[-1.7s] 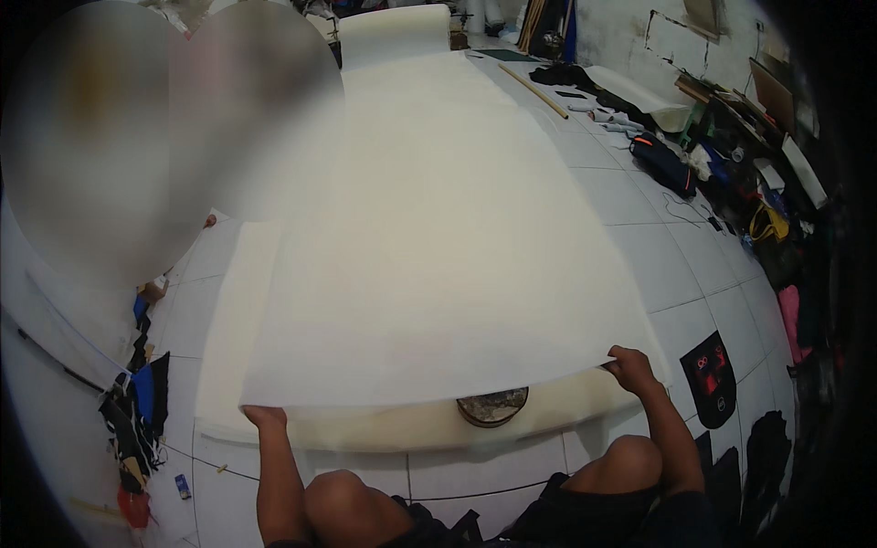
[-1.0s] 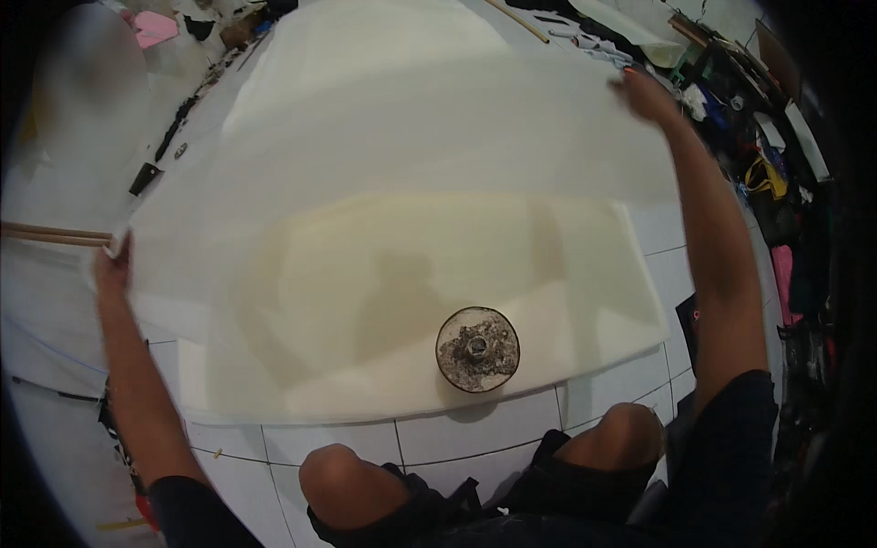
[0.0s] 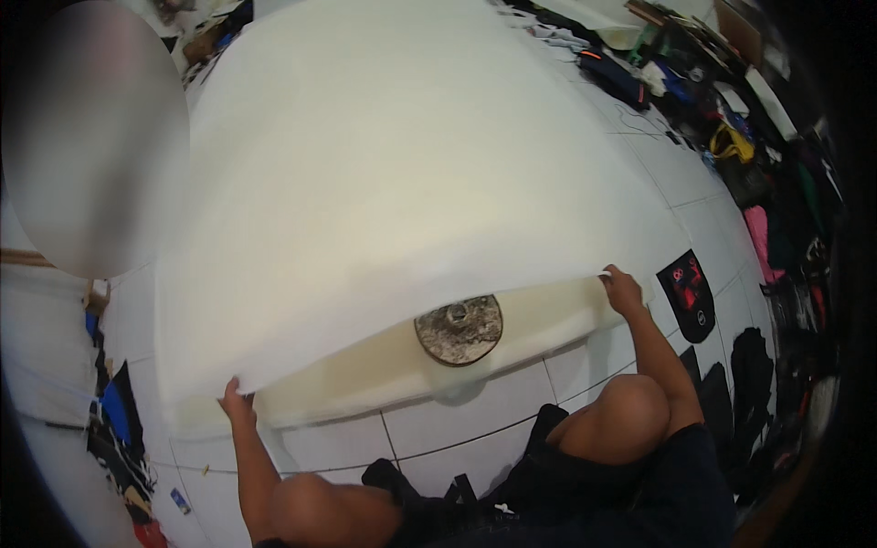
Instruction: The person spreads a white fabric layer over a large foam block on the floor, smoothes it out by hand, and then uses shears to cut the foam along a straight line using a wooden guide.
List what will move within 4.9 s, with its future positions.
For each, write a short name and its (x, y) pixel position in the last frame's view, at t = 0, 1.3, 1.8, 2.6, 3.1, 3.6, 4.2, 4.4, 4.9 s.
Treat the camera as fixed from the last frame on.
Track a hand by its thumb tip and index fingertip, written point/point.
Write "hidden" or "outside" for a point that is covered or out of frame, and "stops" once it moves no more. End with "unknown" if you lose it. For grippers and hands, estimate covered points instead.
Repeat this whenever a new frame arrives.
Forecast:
thin white fabric sheet: (384, 151) (375, 54) (407, 169) (390, 162) (339, 162) (391, 208) (396, 219) (394, 207) (431, 189)
round cement-filled red can weight: (459, 329) (459, 329) (459, 329) (459, 329) (454, 333) (467, 369) (497, 424) stops
left hand: (233, 378)/(230, 375) (61, 202)/(52, 201) (197, 368)/(198, 371) (200, 386)/(205, 380) (267, 374)/(274, 371) (288, 374)/(296, 375) (284, 387)/(292, 385) (282, 385)/(289, 384) (262, 376)/(273, 373)
right hand: (602, 278)/(605, 272) (689, 55)/(705, 53) (613, 285)/(616, 273) (570, 326)/(584, 309) (458, 338)/(465, 301) (483, 392)/(480, 371) (505, 446)/(498, 426) (512, 346)/(529, 343) (625, 278)/(623, 292)

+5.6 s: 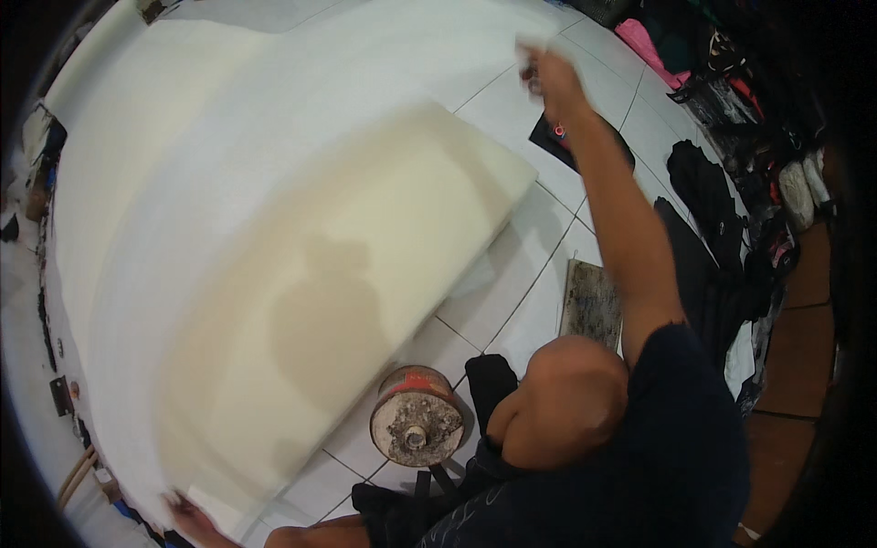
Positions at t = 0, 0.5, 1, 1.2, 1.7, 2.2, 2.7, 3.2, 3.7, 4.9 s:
thin white fabric sheet: (219, 164) (252, 213) (256, 216) (255, 217) (258, 215) (269, 214) (260, 217) (280, 238) (278, 285) (202, 326)
left hand: (159, 500)/(160, 485) (250, 472)/(260, 474) (256, 480)/(265, 480) (253, 482)/(261, 480) (209, 485)/(213, 485) (235, 478)/(244, 474) (249, 483)/(259, 477) (250, 482)/(258, 480) (257, 483)/(260, 484) (240, 510)/(247, 512)
right hand: (520, 46)/(522, 60) (526, 183)/(531, 196) (536, 186)/(533, 198) (532, 186)/(534, 201) (510, 102)/(519, 117) (537, 155)/(540, 171) (534, 187)/(539, 201) (525, 185)/(536, 161) (535, 183)/(540, 161) (435, 324)/(406, 282)

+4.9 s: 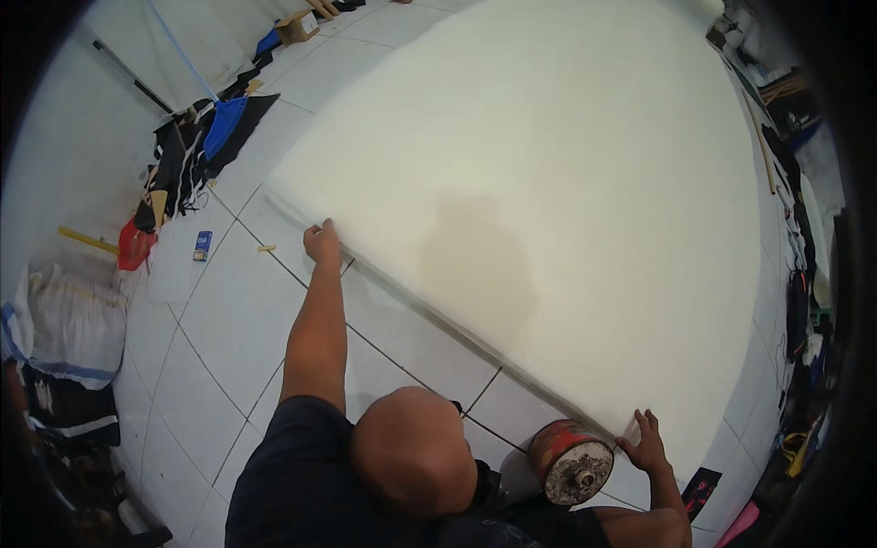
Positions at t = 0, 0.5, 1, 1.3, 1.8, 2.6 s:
thin white fabric sheet: (548, 185) (607, 249) stops
round cement-filled red can weight: (571, 463) (571, 463) (572, 463) (603, 475) (665, 388) (716, 386)
left hand: (327, 220)/(319, 227) (398, 225)/(369, 202) (476, 281)/(473, 244) (462, 279)/(463, 246) (466, 282)/(470, 247) (645, 515)/(625, 502)
right hand: (619, 443)/(642, 411) (618, 440)/(638, 412) (567, 491)/(579, 475) (591, 479)/(604, 469) (648, 389)/(660, 382) outside

